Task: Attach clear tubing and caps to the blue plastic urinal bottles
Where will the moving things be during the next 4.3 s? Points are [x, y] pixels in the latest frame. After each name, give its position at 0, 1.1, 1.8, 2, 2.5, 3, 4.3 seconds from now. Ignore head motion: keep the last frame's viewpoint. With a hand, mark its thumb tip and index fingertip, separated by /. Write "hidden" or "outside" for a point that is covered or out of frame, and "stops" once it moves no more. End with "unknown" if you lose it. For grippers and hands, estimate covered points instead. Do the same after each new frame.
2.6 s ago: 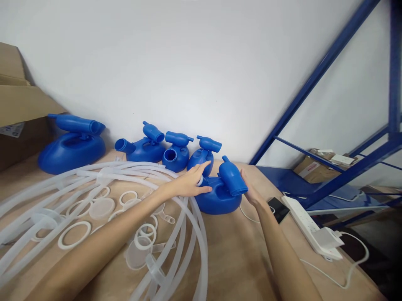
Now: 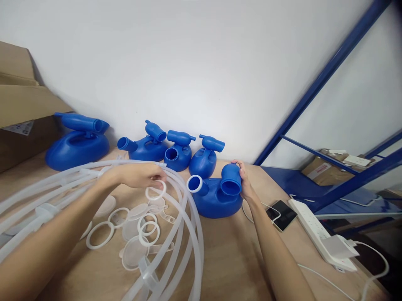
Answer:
blue urinal bottle: [216, 202] [216, 202] [216, 202] [216, 202] [216, 202] hidden [240, 182]
blue funnel adapter: hidden [213, 162] [211, 162] [205, 167] [213, 169] [220, 179] [239, 160]
large white ring: [156, 190] [178, 163] [179, 163] [180, 169] [195, 181] [207, 186] [245, 177]
left hand: [164, 187]/[160, 190] [192, 152]/[204, 145] [178, 137]/[205, 140] [181, 149]/[195, 133] [214, 196]/[227, 157] [218, 201]/[223, 176] [156, 203]/[158, 200]

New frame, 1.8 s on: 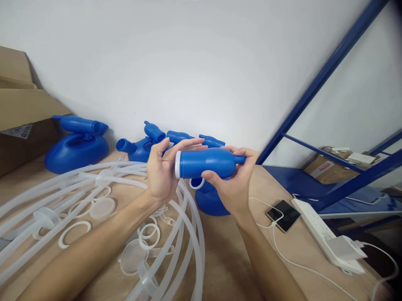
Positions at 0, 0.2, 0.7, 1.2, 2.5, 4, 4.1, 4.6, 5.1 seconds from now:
blue urinal bottle: [211, 202] [211, 202] [211, 202] hidden [241, 183] [242, 188] stops
blue funnel adapter: [210, 163] [204, 168] [214, 170] [222, 180] [240, 160] [241, 166] stops
large white ring: [178, 165] [178, 171] [193, 182] [206, 188] [244, 177] stops
clear tube with cap: hidden hidden hidden hidden hidden [204, 250] [214, 246] [225, 219] [284, 223]
left hand: [176, 138]/[204, 140] [178, 150]/[194, 133] [214, 198]/[227, 158] [219, 203]/[223, 176] [156, 205]/[157, 202] [143, 159]/[127, 166] [143, 152]/[129, 166] [148, 132]/[135, 142] [189, 152]/[189, 138]
right hand: [202, 170]/[231, 152] [195, 174]/[216, 153] [211, 168]/[213, 156] unknown

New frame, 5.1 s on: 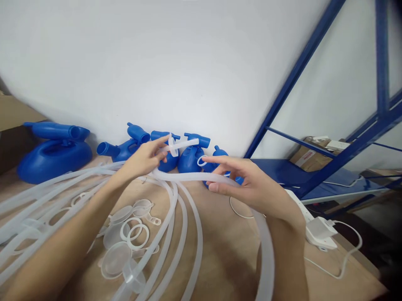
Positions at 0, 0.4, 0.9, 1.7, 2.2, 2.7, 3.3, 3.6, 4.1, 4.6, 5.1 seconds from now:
blue urinal bottle: [217, 170] [217, 170] [222, 180] [222, 181] [223, 181] [224, 180] stops
blue funnel adapter: [220, 155] [220, 155] [220, 155] [220, 155] [220, 155] [220, 155] [230, 160] stops
large white ring: [228, 171] [228, 171] [228, 171] [228, 171] [228, 171] [228, 171] [234, 170] stops
clear tube with cap: [254, 209] [264, 219] [222, 233] [220, 228] [215, 230] [215, 231] [215, 228] [219, 228] [212, 227] stops
left hand: [169, 150]/[170, 137] [189, 158]/[196, 149] [208, 162]/[207, 155] [211, 164]/[209, 154] [210, 168]/[208, 153] [210, 167]/[212, 153] [215, 162]/[213, 159] [211, 160]/[209, 161] [219, 163]/[220, 156] [217, 163]/[215, 161] [218, 162]/[216, 163]
right hand: [208, 182]/[198, 162] [228, 185]/[216, 168] [235, 160]/[228, 164] [236, 163]/[229, 163] [235, 164]/[229, 163] unknown

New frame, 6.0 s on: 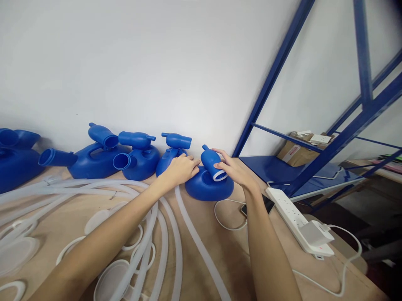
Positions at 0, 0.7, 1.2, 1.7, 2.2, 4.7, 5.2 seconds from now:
blue urinal bottle: [209, 187] [206, 188] [204, 187] [203, 188] [191, 184] [121, 211] [121, 211]
blue funnel adapter: [212, 163] [213, 163] [213, 162] [210, 164] [211, 180] [209, 154] [200, 161]
large white ring: [220, 175] [221, 175] [221, 175] [210, 177] [213, 195] [228, 159] [212, 169]
clear tube with cap: [200, 246] [204, 242] [198, 244] [196, 239] [203, 241] [247, 233] outside
left hand: [198, 166]/[197, 165] [198, 166]/[196, 167] [196, 168]/[196, 169] [191, 161]/[192, 164] [190, 157]/[193, 160] outside outside
right hand: [214, 164]/[211, 150] [213, 163]/[210, 150] [214, 163]/[211, 149] [209, 164]/[212, 151] [201, 175]/[197, 166] [195, 143]/[193, 141] [186, 143]/[183, 141]

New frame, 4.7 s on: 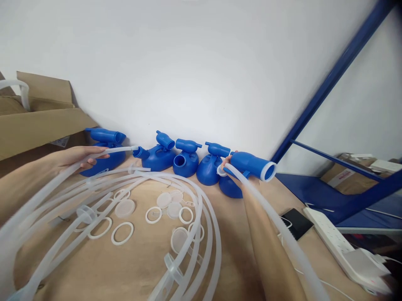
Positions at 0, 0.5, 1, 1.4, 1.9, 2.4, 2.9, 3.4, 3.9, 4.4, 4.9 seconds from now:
blue funnel adapter: [251, 165] [242, 169] [254, 162] [252, 157] [252, 169] [250, 188] [251, 195] [252, 198] [268, 204] [275, 208] [251, 164]
large white ring: [269, 171] [254, 178] [249, 170] [237, 160] [249, 177] [270, 206] [275, 210] [277, 213] [298, 221] [309, 226] [309, 203]
clear tube with cap: [286, 234] [254, 235] [254, 234] [257, 240] [251, 237] [251, 239] [252, 241] [253, 240] [255, 248] [258, 251] [257, 238]
left hand: [111, 147]/[107, 151] [157, 135]/[164, 120] [193, 154]/[199, 144] [208, 160]/[213, 157] [202, 154]/[201, 153] [203, 155]/[205, 153] [199, 164]/[204, 161] [219, 178]/[221, 164] [235, 193]/[233, 192] [241, 200]/[234, 200] [224, 169]/[213, 170]
right hand: [241, 155]/[240, 153] [236, 154]/[231, 152] [266, 150]/[266, 148] [272, 151]/[278, 150] unknown

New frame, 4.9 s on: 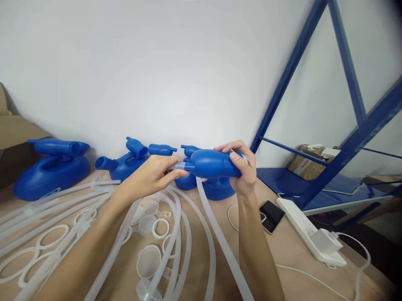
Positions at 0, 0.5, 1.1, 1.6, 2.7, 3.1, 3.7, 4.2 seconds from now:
blue funnel adapter: [214, 164] [225, 172] [228, 156] [221, 153] [216, 156] [218, 156] [223, 156] [219, 156]
large white ring: [265, 196] [262, 170] hidden hidden [245, 162] [248, 160] [253, 162] [249, 162]
left hand: [188, 172]/[180, 174] [199, 185]/[181, 187] [198, 162]/[191, 148] [184, 145]/[189, 147] [190, 158]/[184, 175] [190, 158]/[186, 177] [192, 155]/[186, 173] [190, 160]/[185, 171]
right hand: [230, 154]/[224, 152] [236, 163]/[233, 164] [244, 148]/[240, 148] [240, 148]/[235, 146] [230, 154]/[229, 151] [233, 154]/[232, 150] [237, 154]/[235, 151] [234, 155]/[232, 152]

